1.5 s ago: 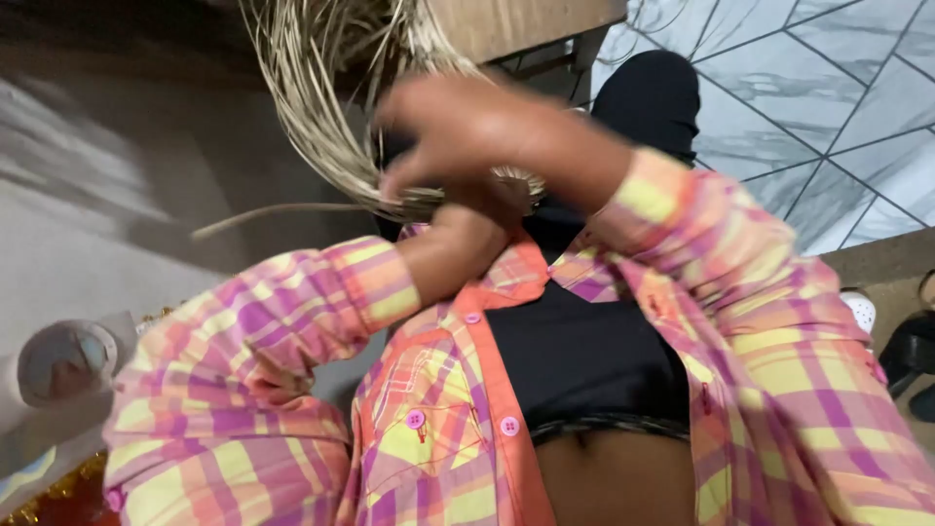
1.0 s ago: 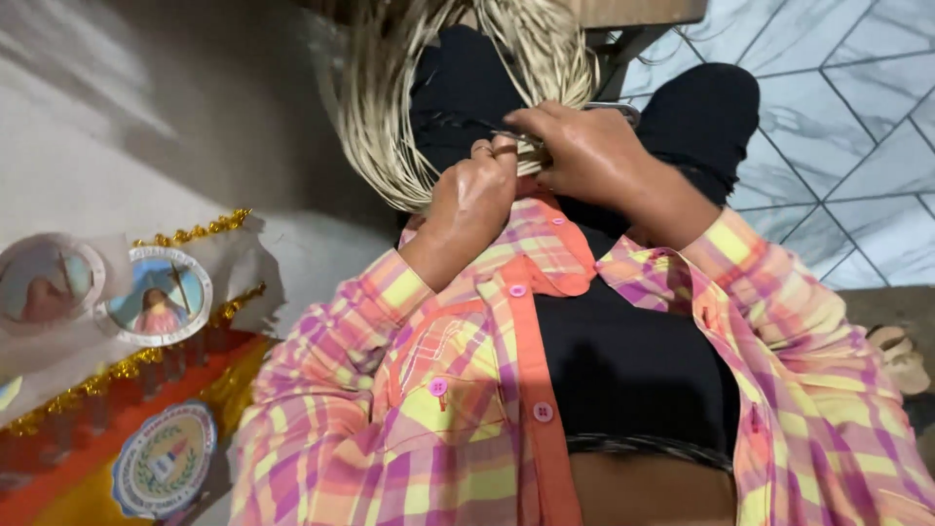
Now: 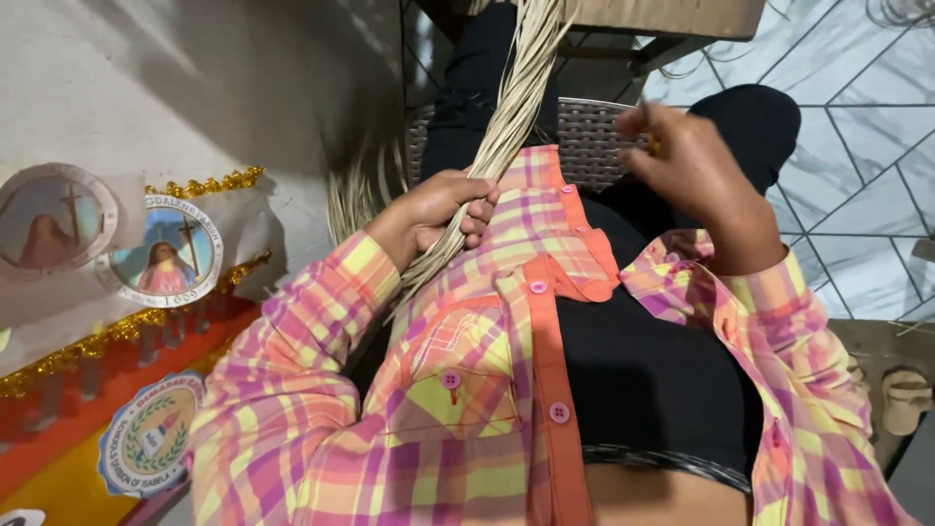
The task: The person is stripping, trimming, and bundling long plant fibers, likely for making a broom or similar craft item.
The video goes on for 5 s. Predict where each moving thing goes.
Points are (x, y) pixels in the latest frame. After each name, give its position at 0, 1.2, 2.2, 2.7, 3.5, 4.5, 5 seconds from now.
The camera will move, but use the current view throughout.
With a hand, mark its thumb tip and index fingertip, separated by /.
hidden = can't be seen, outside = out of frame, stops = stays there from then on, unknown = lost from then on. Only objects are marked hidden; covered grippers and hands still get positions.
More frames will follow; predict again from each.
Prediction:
long bundle of dried plant fibers: (504, 131) (466, 139) (462, 136) (459, 147) (468, 144) (489, 131) (488, 126)
yellow-handled scissors: (650, 137) (556, 116) (667, 87) (526, 157) (560, 178) (532, 186) (515, 195)
left hand: (496, 186)/(491, 197) (460, 185)/(462, 202) (458, 189)/(458, 205) (451, 188)/(462, 194) (471, 204)/(467, 212) (462, 171)/(482, 195) (474, 188)/(478, 201)
right hand: (632, 158)/(626, 134) (525, 135)/(555, 109) (648, 91)/(661, 63) (510, 179)/(517, 158) (551, 204)/(539, 194) (533, 215)/(507, 194) (507, 229)/(494, 203)

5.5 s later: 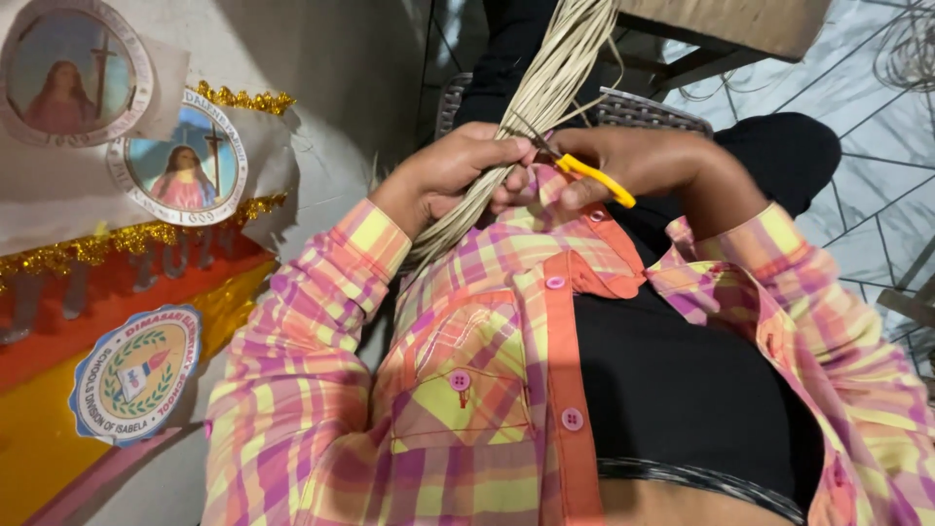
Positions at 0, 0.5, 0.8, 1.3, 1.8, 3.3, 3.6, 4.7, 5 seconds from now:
long bundle of dried plant fibers: (538, 99) (546, 71) (542, 85) (546, 92) (544, 97) (562, 94) (558, 92) (575, 80) (572, 75)
yellow-handled scissors: (573, 164) (587, 141) (554, 168) (556, 175) (571, 165) (596, 178) (595, 172) stops
left hand: (532, 145)/(534, 161) (535, 134)/(540, 148) (514, 161)/(520, 167) (516, 167)/(520, 175) (532, 151)/(535, 163) (544, 153)/(548, 165) (541, 146)/(545, 159) (541, 153)/(546, 157) (534, 144)/(538, 143)
right hand: (552, 205)/(535, 174) (573, 188)/(572, 141) (540, 197)/(543, 180) (541, 211)/(539, 183) (559, 204)/(535, 168) (585, 223)/(558, 181) (584, 219)/(555, 179) (579, 211)/(553, 175) (577, 210)/(551, 177)

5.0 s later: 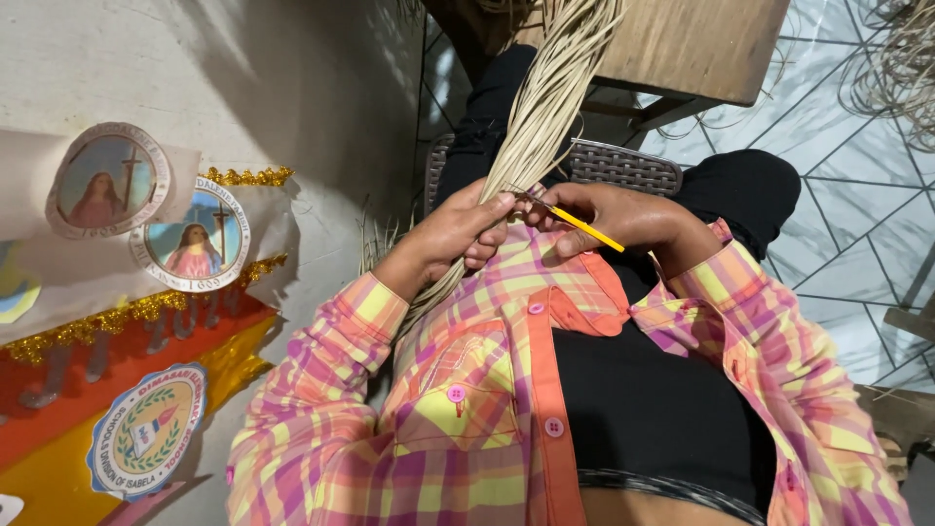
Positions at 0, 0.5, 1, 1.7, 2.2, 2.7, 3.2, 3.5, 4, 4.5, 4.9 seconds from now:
long bundle of dried plant fibers: (538, 134) (545, 135) (547, 137) (544, 113) (545, 112) (543, 116) (558, 104) (558, 112) (556, 125) (555, 111) (600, 131)
yellow-handled scissors: (564, 216) (565, 215) (568, 215) (692, 3) (612, 3) (603, 16) outside outside outside (671, 97) (627, 169)
left hand: (509, 195)/(514, 193) (519, 205)/(527, 206) (522, 206)/(526, 209) (497, 223)/(510, 213) (484, 224)/(496, 222) (482, 224)/(488, 227) (478, 235)/(496, 226) (478, 235)/(495, 227) (489, 229)/(494, 211) (531, 177)/(527, 195) (574, 203)/(573, 211)
right hand: (552, 252)/(529, 222) (553, 252)/(532, 223) (554, 254)/(536, 221) (660, 21)/outside (606, 30)/outside (591, 42)/(588, 17) outside outside outside (661, 137)/(642, 110) (650, 221)/(601, 158)

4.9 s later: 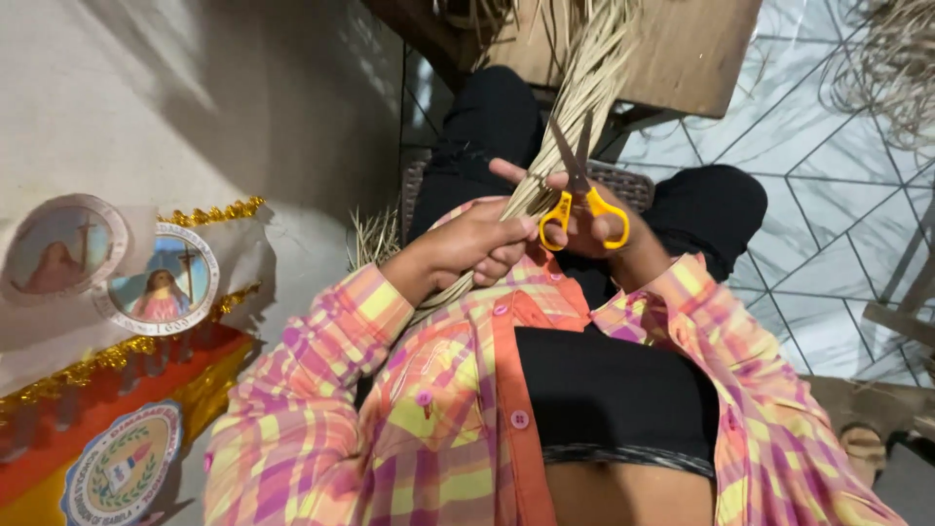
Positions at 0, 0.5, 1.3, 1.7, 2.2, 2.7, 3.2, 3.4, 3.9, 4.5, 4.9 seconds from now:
long bundle of dried plant fibers: (555, 153) (556, 148) (536, 163) (556, 157) (539, 162) (525, 166) (532, 170) (527, 167) (532, 173) stops
yellow-handled scissors: (580, 193) (555, 175) (570, 234) (572, 235) (546, 231) (539, 233) (537, 239) (537, 238) (534, 240) (531, 246) (530, 251)
left hand: (534, 222)/(534, 230) (522, 222)/(522, 224) (525, 211)/(527, 216) (534, 215)/(534, 226) (518, 218)/(517, 230) (502, 211)/(509, 218) (508, 219)/(509, 232) (503, 216)/(503, 228) (503, 224)/(505, 235) (498, 229)/(496, 245) (513, 236)/(507, 254)
right hand: (603, 243)/(554, 183) (543, 211)/(521, 171) (568, 273)/(535, 216) (568, 271)/(532, 224) (534, 270)/(512, 222) (528, 264)/(512, 230) (522, 274)/(505, 241) (522, 271)/(511, 246) (516, 276)/(500, 243) (523, 276)/(514, 249) (521, 285)/(509, 247)

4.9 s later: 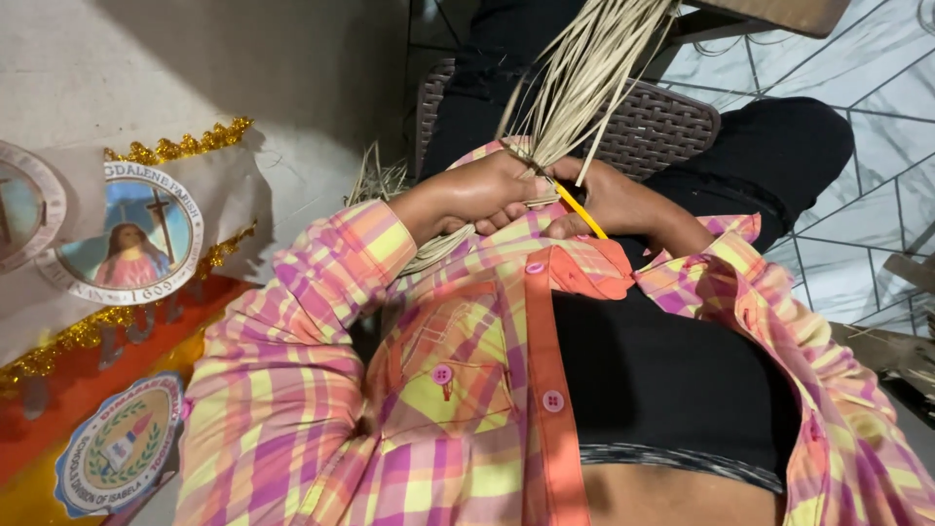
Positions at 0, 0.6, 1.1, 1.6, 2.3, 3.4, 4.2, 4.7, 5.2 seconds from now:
long bundle of dried plant fibers: (573, 105) (585, 95) outside stops
yellow-handled scissors: (564, 196) (562, 197) (594, 189) (633, 228) hidden hidden hidden hidden hidden
short bundle of dried plant fibers: hidden hidden (456, 215) (552, 137) (509, 57) outside outside outside outside
left hand: (552, 183)/(542, 203) (540, 184)/(531, 202) (534, 176)/(523, 196) (635, 173)/(632, 118) outside/(571, 14) (760, 7)/outside outside/(711, 14) outside outside
right hand: (551, 237)/(539, 188) (558, 238)/(538, 190) (572, 239)/(549, 187) (600, 283)/(615, 205) outside outside outside outside (681, 146)/(729, 170)

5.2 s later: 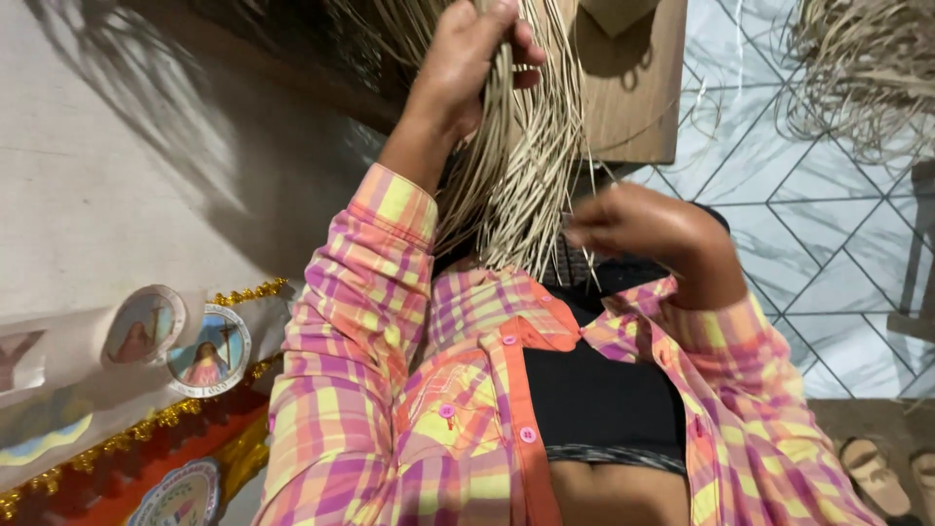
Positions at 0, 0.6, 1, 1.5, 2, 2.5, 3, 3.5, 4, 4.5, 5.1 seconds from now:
short bundle of dried plant fibers: (492, 95) (574, 128) (580, 123) (582, 137) (540, 201) (620, 192) (601, 249) (589, 254) (579, 249) (565, 238) (541, 249)
single thin fiber strand: hidden (641, 77) (639, 134) (638, 146) (626, 196) (638, 169) (619, 203) (644, 207) (643, 196) (605, 202) (568, 237)
left hand: (513, 1)/(521, 31) (631, 123)/(614, 87) (615, 67)/(596, 128) (614, 121)/(590, 148) (597, 217)/(567, 230) (646, 193)/(626, 233) (645, 254)/(628, 296) (631, 260)/(590, 275) (624, 253)/(590, 277) (599, 254)/(566, 264) (558, 242)/(565, 236)
right hand: (570, 242)/(605, 250) (685, 87)/(678, 105) (661, 143)/(662, 147) (658, 162)/(654, 169) (630, 188)/(640, 188) (630, 153)/(635, 176) (613, 178)/(614, 172) (677, 194)/(681, 185) (648, 158)/(653, 161) (594, 227)/(604, 222) (585, 214)/(582, 227)

